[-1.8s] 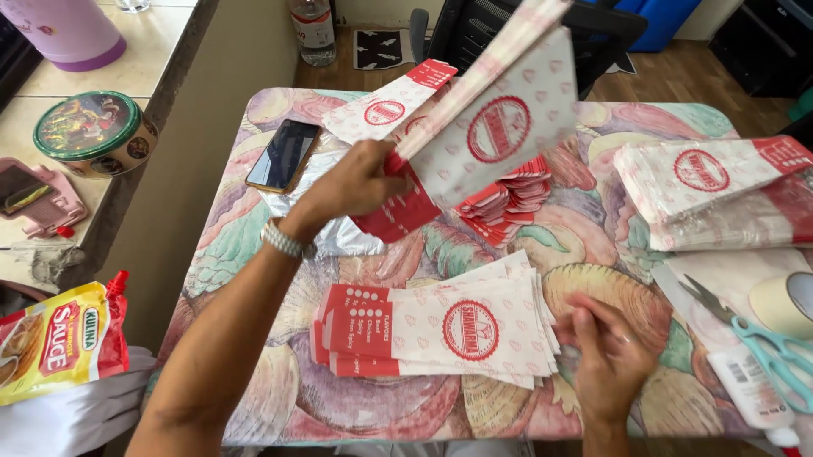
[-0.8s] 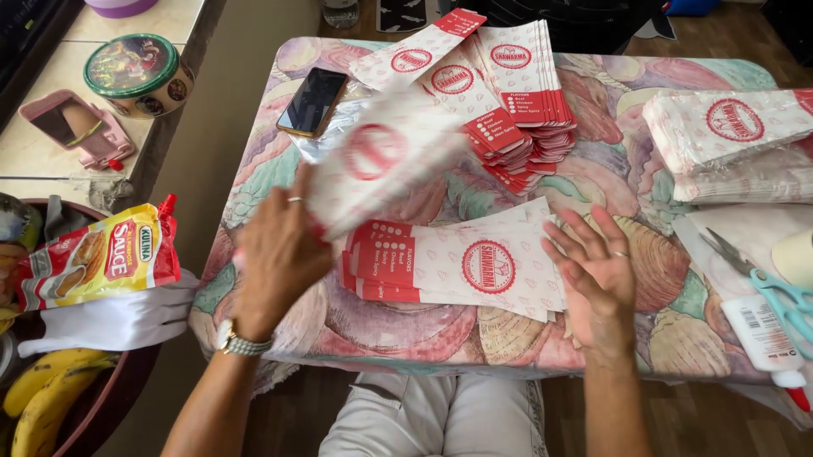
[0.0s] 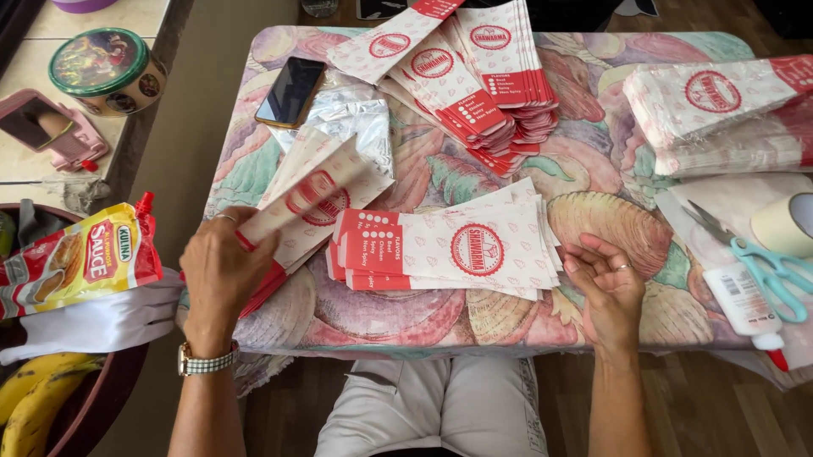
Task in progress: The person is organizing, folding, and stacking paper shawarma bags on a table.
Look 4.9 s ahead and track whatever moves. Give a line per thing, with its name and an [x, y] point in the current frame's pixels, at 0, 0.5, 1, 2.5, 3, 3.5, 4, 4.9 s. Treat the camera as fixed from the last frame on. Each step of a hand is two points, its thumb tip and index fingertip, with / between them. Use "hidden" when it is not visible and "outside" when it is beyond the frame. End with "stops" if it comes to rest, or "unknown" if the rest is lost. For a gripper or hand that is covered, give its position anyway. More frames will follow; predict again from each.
thin bunch of nested shawarma bags: [305, 193] [467, 220] [479, 253] [453, 278] [268, 207] [413, 263] [404, 281] [435, 282]
red and white shawarma paper bag: hidden hidden hidden hidden [523, 205] [456, 222] stops
left hand: [277, 238]/[255, 216] [412, 281]/[399, 202] [432, 301]/[437, 284] [390, 328]/[414, 235] [241, 282]/[196, 205] [354, 313]/[363, 240] [348, 316]/[361, 249] [386, 316]/[390, 243]
right hand: [568, 265]/[587, 237] [640, 233]/[556, 205] [567, 256]/[590, 208] [538, 259]/[549, 242] [610, 230]/[620, 214] [572, 220]/[556, 218] [553, 248]/[556, 228] [535, 268]/[543, 252]

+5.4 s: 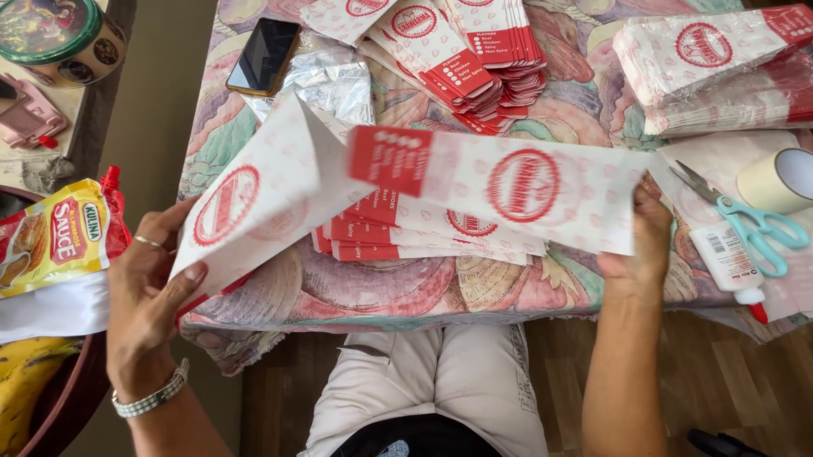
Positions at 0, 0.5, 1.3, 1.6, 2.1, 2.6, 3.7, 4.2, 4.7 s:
thin bunch of nested shawarma bags: [248, 203] [462, 209] [427, 195] [432, 202] [436, 215] hidden hidden hidden hidden
red and white shawarma paper bag: [498, 182] [675, 117] [579, 187] [762, 172] [531, 172] [458, 208] [480, 224] stops
thin bunch of nested shawarma bags: hidden hidden hidden hidden hidden [300, 197] [491, 191] [501, 185] [489, 187]
left hand: [199, 270]/[197, 205] [463, 251]/[443, 174] [407, 239]/[390, 179] [413, 225]/[409, 194] [341, 173]/[320, 166] [321, 246]/[261, 184] [413, 234]/[446, 187] [460, 268]/[441, 157] [434, 233]/[433, 176]
right hand: [606, 191]/[610, 173] [701, 205]/[687, 191] [627, 196]/[636, 172] [738, 205]/[742, 198] [592, 178]/[598, 179] [538, 207]/[541, 204] [656, 214]/[578, 180] [592, 181]/[608, 194] [575, 205]/[602, 182]

